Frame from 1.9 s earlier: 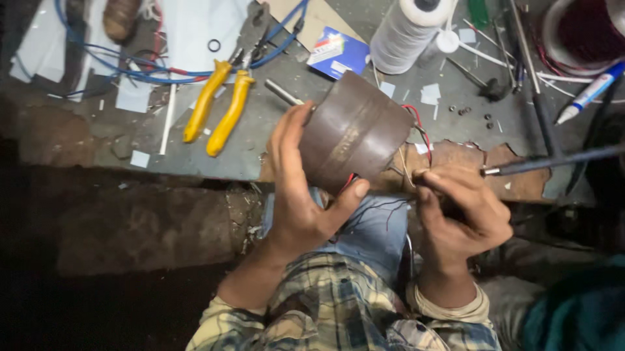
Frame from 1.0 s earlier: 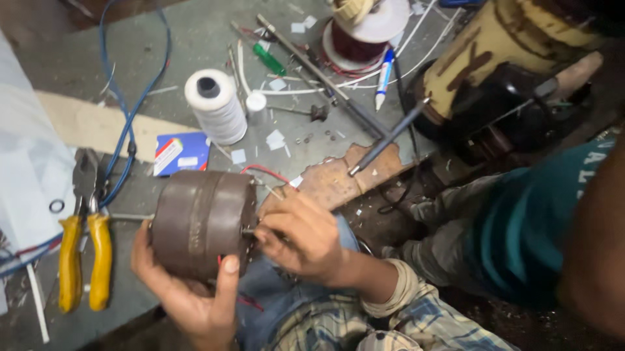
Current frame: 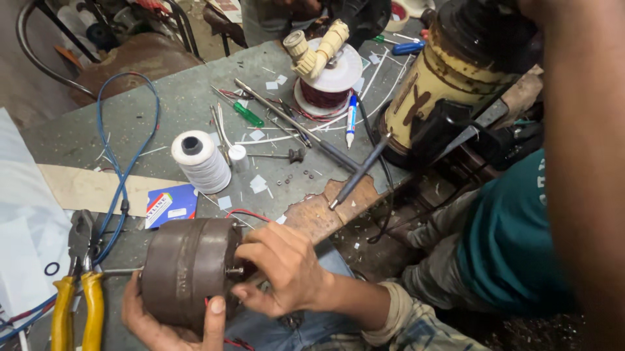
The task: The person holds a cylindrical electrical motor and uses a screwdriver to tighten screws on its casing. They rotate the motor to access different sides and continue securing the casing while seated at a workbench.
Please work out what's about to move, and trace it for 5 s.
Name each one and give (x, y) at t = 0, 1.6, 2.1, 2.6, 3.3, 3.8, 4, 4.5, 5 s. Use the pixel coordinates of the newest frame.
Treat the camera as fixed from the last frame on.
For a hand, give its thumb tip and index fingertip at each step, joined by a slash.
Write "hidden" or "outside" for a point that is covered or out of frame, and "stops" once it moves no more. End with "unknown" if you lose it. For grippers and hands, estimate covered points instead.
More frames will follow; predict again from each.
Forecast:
brown cylindrical electric motor: (190, 270) hidden hidden (178, 262) (201, 262) stops
right hand: (230, 283)/(243, 261) (221, 272)/(222, 264) (219, 276)/(218, 266) (217, 281)/(232, 268) (241, 263)/(249, 250) (247, 257)/(254, 246) (244, 256)/(254, 248) (242, 253)/(251, 252) (242, 260)/(247, 252)

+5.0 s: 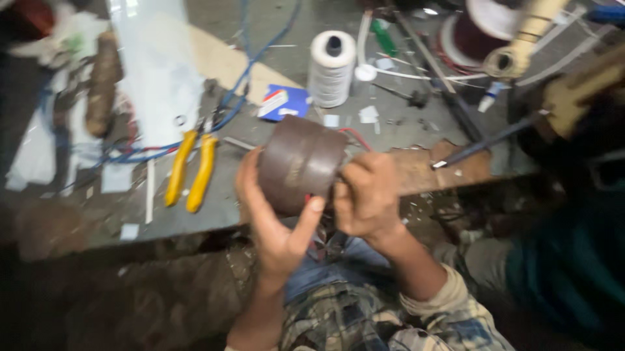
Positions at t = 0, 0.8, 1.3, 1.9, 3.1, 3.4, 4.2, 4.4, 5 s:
brown cylindrical electric motor: (302, 165) (286, 164) (295, 168) (311, 154) (306, 139) stops
T-handle socket wrench: (444, 82) (444, 82) (444, 82) (446, 71) (476, 183) (466, 186) (489, 179) stops
left hand: (318, 199)/(257, 151) (303, 199)/(244, 153) (271, 199)/(238, 155) (250, 116)/(269, 119) (233, 113)/(253, 108) (234, 113)/(255, 108) stops
right hand: (337, 176)/(344, 171) (319, 182)/(328, 175) (349, 189)/(351, 174) (459, 151)/(492, 99) (548, 227)/(546, 223) (542, 252)/(547, 229) (571, 262)/(568, 249) (574, 261)/(571, 248) (584, 264)/(580, 250)

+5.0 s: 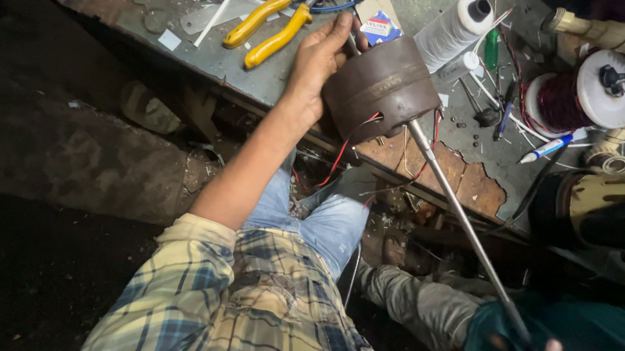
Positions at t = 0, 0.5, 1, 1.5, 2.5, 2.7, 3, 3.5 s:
brown cylindrical electric motor: (381, 89) (381, 90) (381, 88) (382, 89) (384, 89) (383, 90) (383, 90) (357, 98)
T-handle socket wrench: (466, 226) (452, 238) (452, 236) (452, 238) (460, 229) (460, 229) (465, 233) (439, 256)
left hand: (343, 16)/(357, 29) (345, 14)/(360, 26) (343, 17)/(360, 28) (345, 15)/(358, 32) (345, 14)/(364, 28) (345, 15)/(360, 26) (347, 14)/(358, 28) (331, 32)/(340, 36)
right hand: (490, 331)/(495, 319) (488, 341)/(494, 329) (486, 349)/(492, 335) (488, 347)/(493, 330) (499, 332)/(505, 324) (497, 322)/(506, 315) (497, 320)/(514, 312) (470, 346)/(477, 326)

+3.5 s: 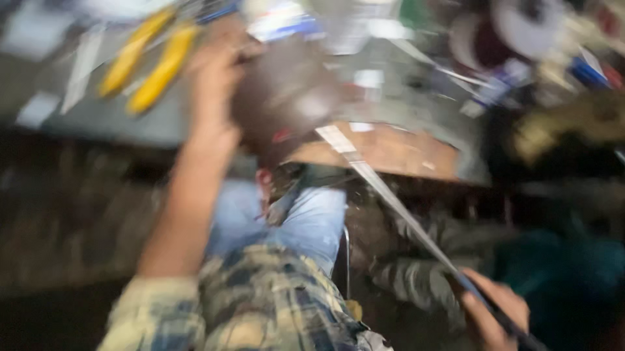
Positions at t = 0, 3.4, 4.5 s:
brown cylindrical electric motor: (286, 98) (279, 83) (288, 86)
T-handle socket wrench: (415, 226) (387, 196) (417, 192)
left hand: (232, 37)/(245, 37) (218, 27)/(231, 21) (226, 29)/(240, 45)
right hand: (463, 300)/(466, 280) (435, 273)/(438, 242) (470, 273)/(472, 250)

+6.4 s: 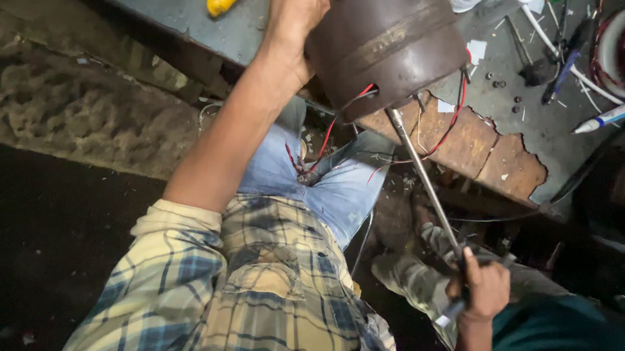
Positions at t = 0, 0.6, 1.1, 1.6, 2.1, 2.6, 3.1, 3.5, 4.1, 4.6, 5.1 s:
brown cylindrical electric motor: (386, 51) (390, 53) (394, 55) (392, 51) (396, 57) (401, 51) (400, 51) (399, 60) (403, 34) stops
T-handle socket wrench: (433, 198) (436, 209) (441, 203) (437, 209) (437, 205) (441, 206) (439, 208) (446, 211) (483, 221) (484, 204) (490, 205)
right hand: (461, 262)/(468, 251) (465, 281)/(474, 262) (467, 267)/(475, 249) (465, 282)/(473, 262) (467, 262)/(467, 257) (489, 284)/(466, 262) (456, 278)/(471, 260) (486, 275)/(471, 258) (496, 315)/(473, 291) (516, 286)/(493, 282) (516, 297)/(498, 289)

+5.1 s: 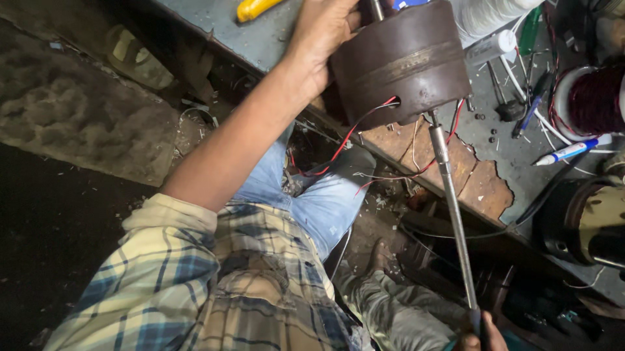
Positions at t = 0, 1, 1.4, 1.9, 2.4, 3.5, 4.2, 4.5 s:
T-handle socket wrench: (457, 226) (450, 221) (461, 216) (462, 220) (461, 219) (459, 226) (469, 210) (465, 212)
left hand: outside outside/(387, 0) outside outside outside outside/(385, 3) outside outside
right hand: (477, 313)/(462, 305) (455, 323)/(467, 299) (465, 310)/(482, 291) (469, 315)/(483, 299) (478, 314)/(487, 306) (465, 321)/(479, 302) (469, 287)/(482, 271) (470, 289)/(481, 272)

